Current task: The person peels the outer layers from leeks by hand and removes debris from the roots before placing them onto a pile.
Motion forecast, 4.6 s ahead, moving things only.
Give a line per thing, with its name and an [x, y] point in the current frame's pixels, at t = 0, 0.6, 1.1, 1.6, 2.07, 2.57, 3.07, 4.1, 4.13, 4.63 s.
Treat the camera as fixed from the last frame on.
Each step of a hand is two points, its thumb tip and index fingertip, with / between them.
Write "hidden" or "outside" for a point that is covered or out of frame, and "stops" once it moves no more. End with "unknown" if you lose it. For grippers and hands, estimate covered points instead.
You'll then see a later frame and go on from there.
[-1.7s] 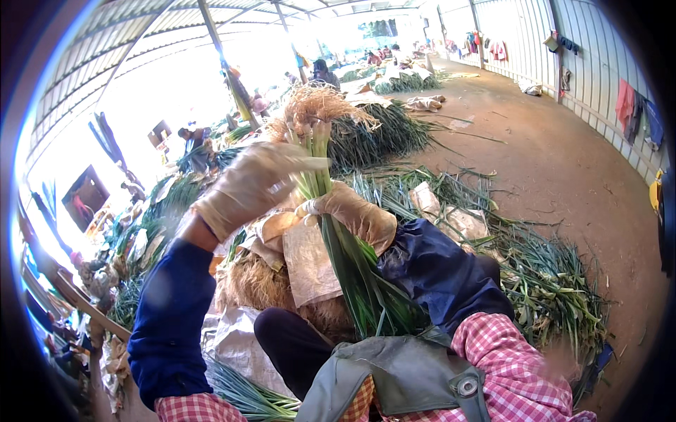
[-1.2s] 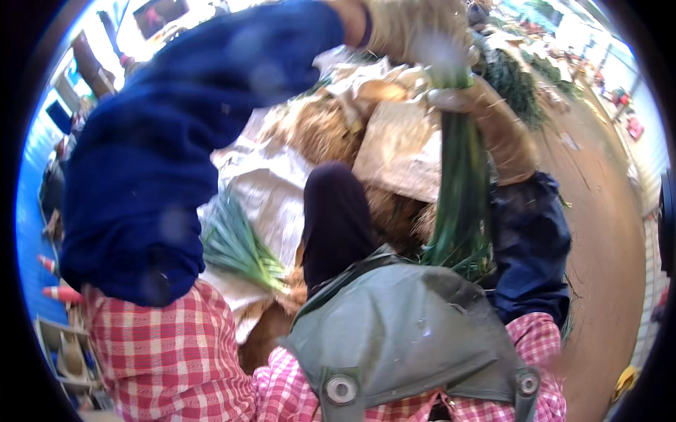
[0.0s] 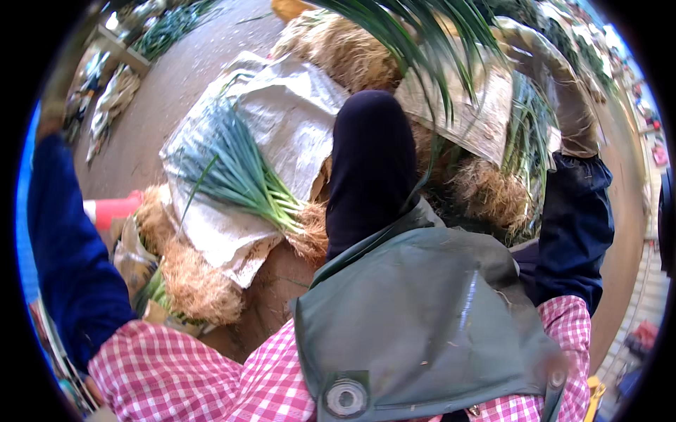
thick bunch of leeks: [390, 95] [286, 140] [309, 127] [309, 127] [309, 127] [309, 127] [309, 127] hidden hidden hidden
small bunch of leeks: hidden [548, 160] [540, 158] [635, 183] [539, 117] [500, 123] [511, 127] [503, 136] [506, 136] [509, 135]
right hand: [526, 65]/[513, 69] [547, 189]/[542, 194] [545, 205]/[560, 200] [631, 206]/[625, 201] [535, 135]/[520, 137] [499, 126]/[488, 130] [514, 176]/[500, 175] [526, 145]/[521, 145] [525, 149]/[520, 151] [595, 301]/[599, 301]

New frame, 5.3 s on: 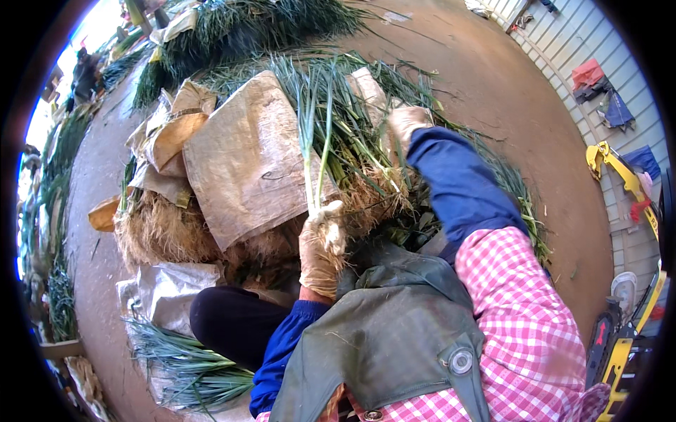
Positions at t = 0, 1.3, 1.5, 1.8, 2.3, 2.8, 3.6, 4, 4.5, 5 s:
small bunch of leeks: [314, 174] [302, 175] [303, 175] [311, 176] [331, 174] [325, 175] [313, 172] [318, 177] [324, 175] [329, 180]
leek with roots: hidden [363, 123] [392, 83] [362, 134] [349, 166] [344, 161] [328, 163] [338, 168] [341, 169] [344, 173]
left hand: [324, 211]/[340, 203] [337, 206]/[348, 200] [332, 204]/[344, 198] [347, 204]/[356, 197] [348, 208]/[356, 202] [336, 206]/[345, 205] [322, 203]/[344, 198] [327, 206]/[342, 206] [340, 207]/[354, 208] [356, 216]/[357, 208]
right hand: [406, 125]/[409, 125] [378, 136]/[377, 137] [416, 107]/[408, 108] [366, 162]/[362, 168] [387, 135]/[382, 145] [357, 146]/[354, 158] [341, 154]/[334, 165] [345, 203]/[344, 200] [512, 147]/[496, 145] [513, 162]/[517, 156]

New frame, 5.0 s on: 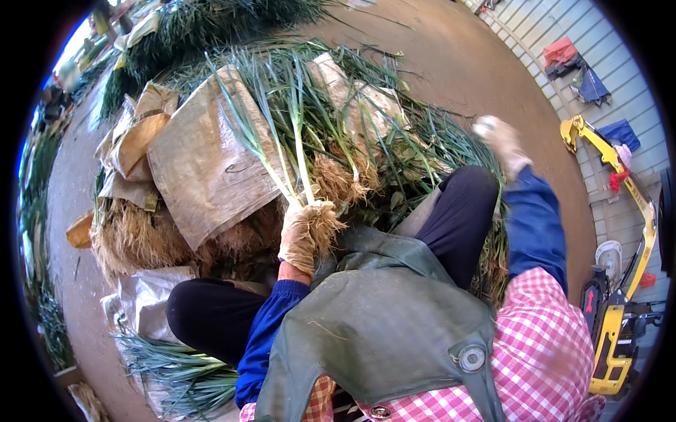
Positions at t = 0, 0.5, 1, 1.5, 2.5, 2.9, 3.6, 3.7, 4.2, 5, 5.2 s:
small bunch of leeks: [287, 169] [285, 166] [294, 165] [289, 167] [295, 173] [292, 176] [293, 178] [296, 176] [293, 179] [229, 164] [221, 161]
tan woven sack: [209, 164] [209, 164] [209, 164] [209, 164] [209, 164] [209, 164] [209, 164] [209, 164] [209, 164] [209, 164] [230, 147]
slender leek with roots: [346, 153] [341, 135] [318, 158] [313, 164] hidden hidden hidden hidden hidden hidden hidden
left hand: [318, 202]/[319, 194] [313, 197]/[322, 191] [319, 197]/[329, 193] [310, 194]/[321, 191] [315, 205]/[325, 196] [310, 206]/[323, 196] [303, 212]/[312, 202] [305, 211]/[313, 201] [307, 210]/[315, 205] [240, 197]/[251, 191] [231, 202]/[240, 195]
right hand: [477, 133]/[481, 127] [335, 153]/[343, 159] [313, 148]/[320, 152] [404, 118]/[400, 126] [299, 167]/[301, 176] [295, 159]/[296, 168] [308, 204]/[306, 205] [316, 198]/[313, 201] [300, 188]/[304, 193] [303, 193]/[306, 162] [281, 177]/[285, 170]

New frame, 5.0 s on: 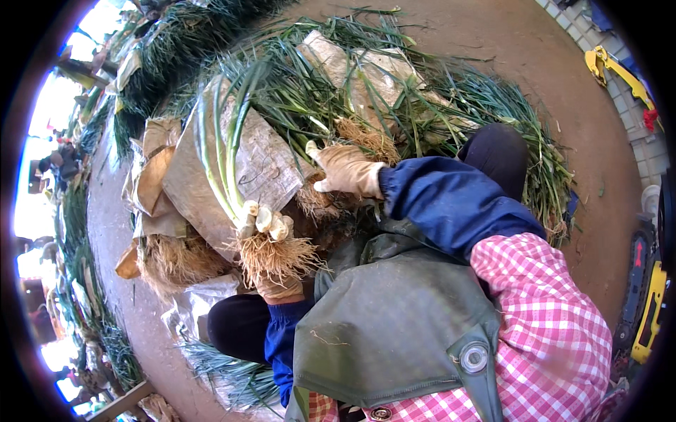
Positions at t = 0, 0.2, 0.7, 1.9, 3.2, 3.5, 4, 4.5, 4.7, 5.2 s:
small bunch of leeks: [227, 190] [221, 188] [211, 190] [224, 173] [213, 191] [262, 171] [265, 174] [267, 179] [268, 175] [284, 178]
tan woven sack: [243, 164] [240, 157] [238, 166] [256, 149] [244, 155] stops
leek with roots: hidden hidden hidden hidden hidden hidden hidden [337, 114] [338, 109] [313, 141]
left hand: [246, 217]/[255, 208] [240, 222]/[247, 213] [243, 235]/[248, 226] [256, 213]/[261, 204] [250, 208]/[255, 196] [297, 191]/[308, 177] [310, 184]/[316, 170] [304, 188]/[311, 176] [308, 187]/[316, 174] [324, 187]/[333, 179]
right hand: [320, 185]/[318, 153] [296, 173]/[299, 165] [268, 197]/[268, 194] [274, 217]/[270, 215] [381, 127]/[386, 114] [364, 100]/[378, 85] [376, 145]/[378, 141] [345, 133]/[355, 124] [349, 130]/[359, 125] [328, 192]/[333, 185]

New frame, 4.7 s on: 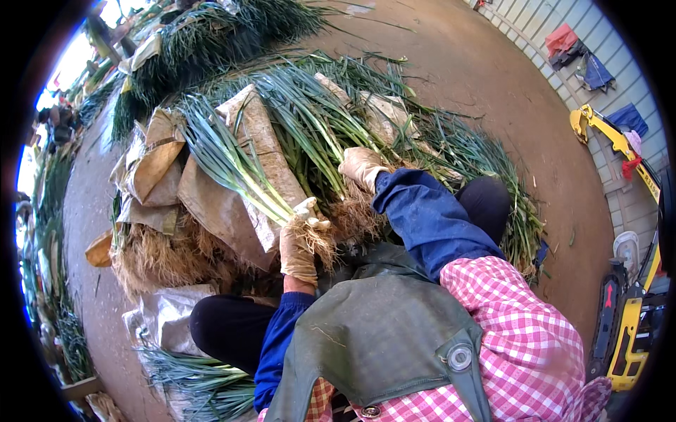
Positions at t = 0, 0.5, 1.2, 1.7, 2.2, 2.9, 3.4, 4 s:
small bunch of leeks: [266, 194] [277, 201] [277, 198] [280, 194] [275, 200] [267, 206] [272, 202] [270, 199]
leek with roots: [336, 146] [313, 170] [316, 167] [322, 175] [310, 179] [303, 176] [308, 178] [310, 175]
left hand: [303, 212]/[310, 202] [314, 215]/[323, 210] [314, 213]/[320, 210] [305, 214]/[312, 208] [316, 220]/[320, 215] [303, 216]/[310, 213] [301, 219]/[307, 212] [299, 211]/[306, 198]
right hand: [343, 167]/[352, 163] [319, 220]/[324, 214] [316, 189]/[321, 193] [341, 154]/[350, 157] [304, 166]/[312, 165] [316, 214]/[311, 221] [294, 180]/[302, 190] [390, 136]/[404, 151]

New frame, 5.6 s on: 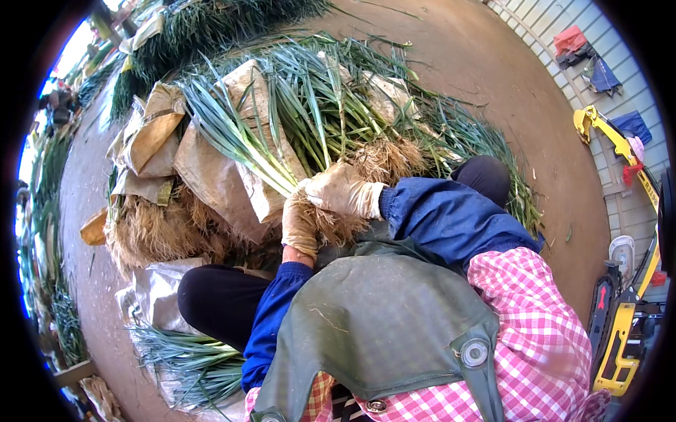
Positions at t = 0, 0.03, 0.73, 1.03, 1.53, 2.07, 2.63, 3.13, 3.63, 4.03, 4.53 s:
small bunch of leeks: [272, 171] [275, 171] [263, 166] [261, 169] [274, 167] [279, 168] [273, 167] [276, 168] [253, 170] [237, 162] [253, 173]
leafy leek with roots: hidden hidden [321, 138] [301, 129] [288, 149] hidden hidden hidden hidden hidden hidden
leek with dry outer skin: [342, 121] [342, 121] [342, 121] [342, 121] [344, 113] [308, 131] [309, 144] [299, 147] hidden hidden hidden
left hand: [303, 181]/[315, 176] [303, 182]/[314, 177] [299, 180]/[306, 179] [295, 177]/[302, 166] [320, 187]/[322, 178] [317, 185]/[321, 176] [305, 184]/[311, 181] [301, 188]/[311, 183] [295, 175]/[305, 170] [266, 178]/[278, 165] [291, 183]/[299, 176]
right hand: [312, 196]/[313, 191] [313, 200]/[315, 194] [318, 163]/[324, 162] [311, 156]/[317, 159] [339, 114]/[351, 114] [307, 128]/[313, 123] [324, 162]/[323, 169] [325, 204]/[324, 198] [359, 195]/[357, 195] [423, 149]/[424, 141] [324, 127]/[323, 131]

